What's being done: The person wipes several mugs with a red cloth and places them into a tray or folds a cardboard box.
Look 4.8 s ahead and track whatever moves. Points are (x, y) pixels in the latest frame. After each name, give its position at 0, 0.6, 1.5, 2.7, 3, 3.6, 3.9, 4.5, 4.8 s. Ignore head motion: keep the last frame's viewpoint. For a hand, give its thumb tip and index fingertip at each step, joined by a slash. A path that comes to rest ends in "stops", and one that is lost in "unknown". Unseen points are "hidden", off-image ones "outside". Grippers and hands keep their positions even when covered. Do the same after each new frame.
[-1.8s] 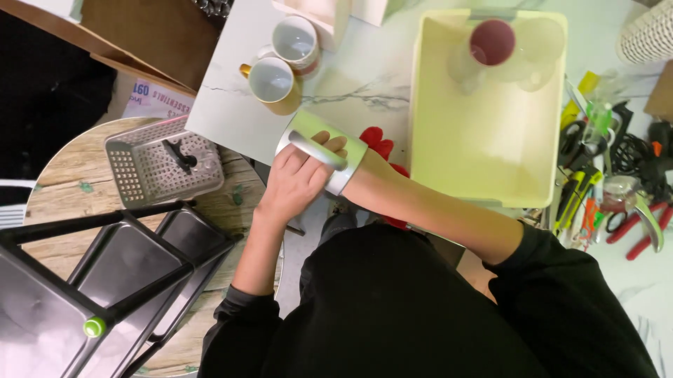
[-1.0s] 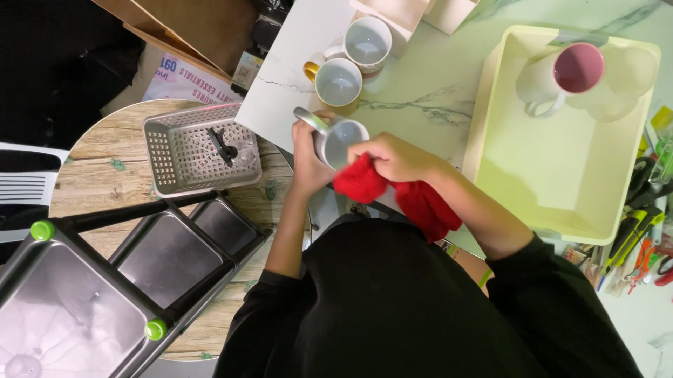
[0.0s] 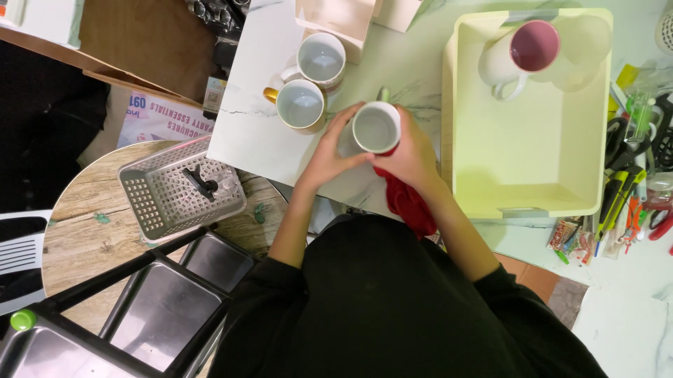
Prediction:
pale green mug with white interior: (376, 127) (361, 79) (375, 86) stops
white mug with pink interior: (522, 54) (522, 54) (522, 54) (506, 99) (498, 122) (531, 94) (520, 124) (534, 115) (541, 115)
red cloth: (408, 202) (403, 183) (543, 191) (544, 143) (544, 168) (583, 144) (518, 171) outside (600, 136)
left hand: (372, 157)/(360, 105) (366, 140)/(340, 99) (510, 135)/(506, 101) (494, 74)/(477, 102) (488, 68)/(476, 98) (581, 132)/(551, 65) (579, 153)/(575, 66) (555, 145)/(580, 67) (547, 140)/(593, 66)
right hand: (366, 156)/(388, 107) (345, 104)/(380, 61) (585, 130)/(602, 130) (575, 75)/(540, 65) (567, 143)/(512, 103) (595, 123)/(602, 75) (570, 112)/(542, 100) (657, 128)/outside (587, 145)/(590, 116)

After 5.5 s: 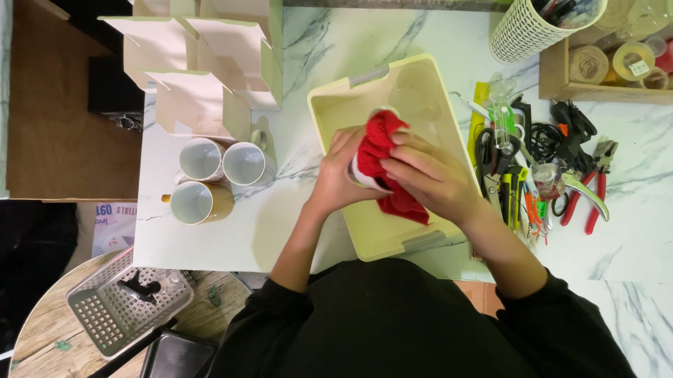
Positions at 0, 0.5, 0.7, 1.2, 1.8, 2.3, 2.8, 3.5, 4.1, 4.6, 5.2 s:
white mug with pink interior: (368, 163) (378, 163) (378, 167) (376, 166) (357, 164) (337, 174) (344, 186) (277, 227) (255, 248) (242, 242) (234, 226)
red cloth: (385, 160) (397, 189) (402, 177) (397, 201) (384, 198) (394, 186) (389, 182) (305, 217) (310, 198) (311, 225) (290, 228)
left hand: (389, 188)/(374, 128) (371, 183)/(378, 134) (371, 186)/(382, 142) (364, 178)/(382, 146) (361, 182)/(355, 140) (358, 190)/(322, 141) (358, 199)/(329, 154) (309, 232)/(273, 203) (270, 257)/(252, 227) (261, 260)/(235, 221) (248, 249)/(229, 203)
right hand: (391, 172)/(390, 161) (384, 183)/(374, 169) (379, 192)/(373, 182) (377, 189)/(358, 180) (376, 179)/(364, 179) (405, 155)/(387, 148) (392, 186)/(390, 181) (336, 251)/(299, 245) (290, 235)/(282, 240) (266, 264)/(258, 240) (259, 249)/(229, 237)

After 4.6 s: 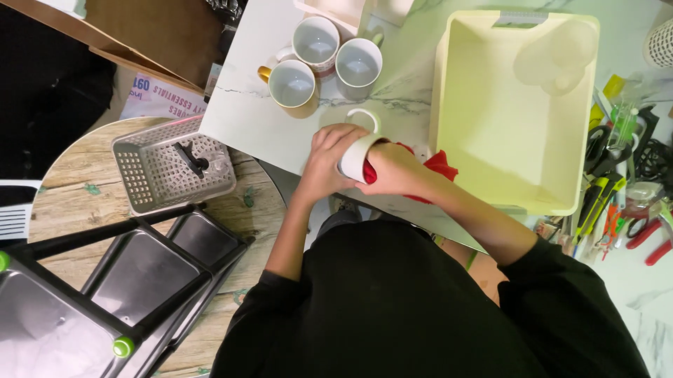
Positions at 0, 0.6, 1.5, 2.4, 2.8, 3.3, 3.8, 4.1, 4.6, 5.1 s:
white mug with pink interior: (361, 156) (345, 141) (338, 109) (341, 117) stops
frosted glass mug: (560, 56) (560, 56) (560, 56) (560, 56) (560, 56) (560, 56) (555, 68) (543, 93) (524, 87) (512, 92)
red cloth: (423, 170) (413, 162) (410, 172) (385, 138) (465, 142) (577, 143) (610, 131) (609, 87) (565, 83) (569, 116)
left hand: (362, 183)/(363, 133) (345, 170)/(348, 116) (334, 140)/(336, 141) (337, 120)/(336, 106) (443, 135)/(451, 107) (535, 90)/(535, 55) (563, 97)/(581, 37) (556, 122)/(594, 59) (548, 125)/(577, 59) (527, 124)/(586, 87)
right hand: (360, 190)/(359, 165) (367, 171)/(347, 147) (337, 145)/(339, 123) (354, 123)/(356, 92) (448, 141)/(487, 100) (586, 137)/(625, 109) (620, 138)/(672, 112) (604, 122)/(644, 88) (553, 128)/(557, 98) (512, 137)/(510, 124)

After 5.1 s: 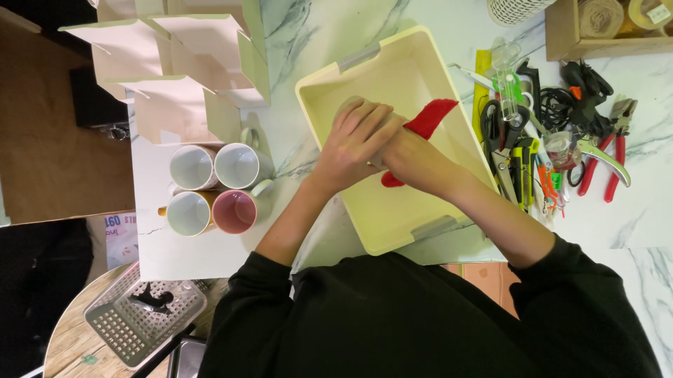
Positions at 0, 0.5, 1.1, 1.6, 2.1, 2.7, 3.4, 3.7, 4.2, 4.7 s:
frosted glass mug: (363, 131) (373, 137) (367, 143) (358, 141) (352, 156) (355, 181) (343, 183) (340, 177) (342, 187) (338, 180)
red cloth: (423, 126) (380, 204) (403, 197) (420, 167) (388, 153) (388, 183) (376, 185) (373, 184) (372, 185) (371, 174)
left hand: (385, 157)/(400, 120) (384, 153)/(402, 138) (383, 172)/(399, 142) (377, 163)/(356, 107) (363, 152)/(340, 140) (335, 178)/(333, 142) (323, 178)/(323, 144) (308, 167)/(322, 138) (331, 182)/(331, 147) (321, 175)/(325, 143)
right hand: (388, 163)/(380, 155) (382, 165)/(379, 168) (389, 174)/(375, 154) (438, 160)/(416, 128) (383, 153)/(389, 122) (383, 143)/(383, 118) (372, 133)/(356, 117) (365, 159)/(350, 129) (362, 163)/(365, 134) (363, 185)/(374, 129)

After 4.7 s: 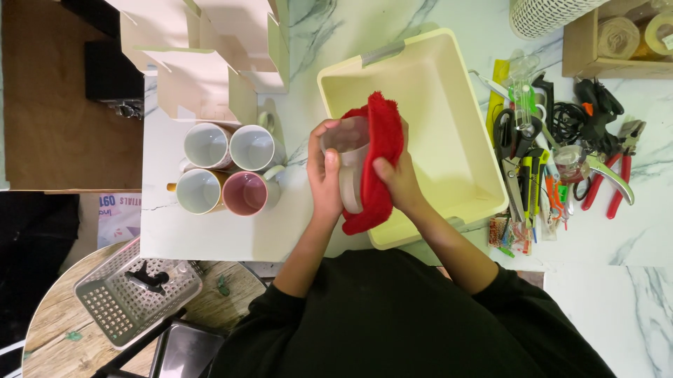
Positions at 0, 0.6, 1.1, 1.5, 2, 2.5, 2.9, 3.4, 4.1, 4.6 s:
frosted glass mug: (347, 160) (364, 155) (375, 130) (363, 144) (378, 151) (373, 132) (338, 147) (326, 192) (264, 261) (226, 269)
red cloth: (380, 158) (387, 196) (400, 167) (394, 149) (402, 177) (401, 142) (375, 161) (348, 228) (294, 221) (265, 265)
left hand: (333, 150)/(338, 122) (326, 133)/(339, 119) (334, 135)/(336, 111) (326, 135)/(332, 127) (336, 128)/(350, 126) (366, 148)/(346, 115) (348, 173)/(325, 130) (344, 234)/(280, 183) (272, 320)/(219, 259) (236, 313)/(176, 280)
right hand: (372, 166)/(386, 115) (404, 131)/(367, 117) (421, 126)/(390, 108) (390, 146)/(394, 107) (430, 125)/(365, 117) (423, 122)/(402, 105) (386, 140)/(384, 114) (356, 162)/(340, 141) (301, 224)/(279, 218) (268, 272)/(259, 245)

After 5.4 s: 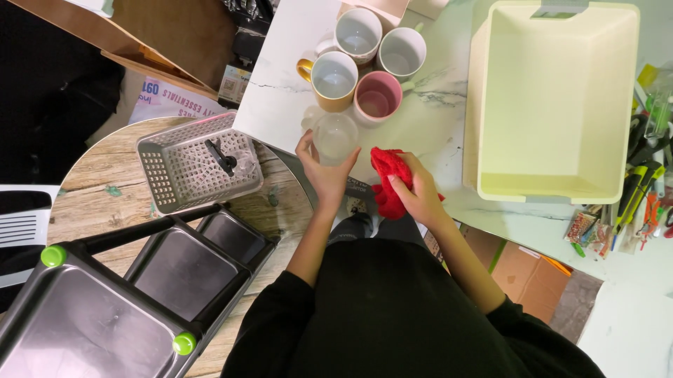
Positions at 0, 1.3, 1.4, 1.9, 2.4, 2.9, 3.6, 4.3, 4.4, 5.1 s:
frosted glass mug: (334, 138) (321, 129) stops
red cloth: (392, 181) (456, 181) (478, 183) (549, 196) (557, 173) (653, 265) outside (646, 372) (658, 375) (658, 375)
pale yellow plastic tray: (556, 102) (556, 102) (556, 102) (556, 102) (562, 109) outside outside outside stops
left hand: (357, 149)/(312, 132) (457, 221)/(455, 170) (458, 215)/(478, 180) (610, 223)/(631, 185) (496, 172)/(484, 138) (629, 209)/(649, 169) (662, 349)/outside outside outside (568, 231)/(578, 213)
right hand: (391, 175)/(389, 157) (498, 199)/(521, 168) (533, 208)/(563, 180) (599, 223)/(660, 187) (603, 193)/(652, 170) outside outside outside outside (574, 243)/(593, 216)

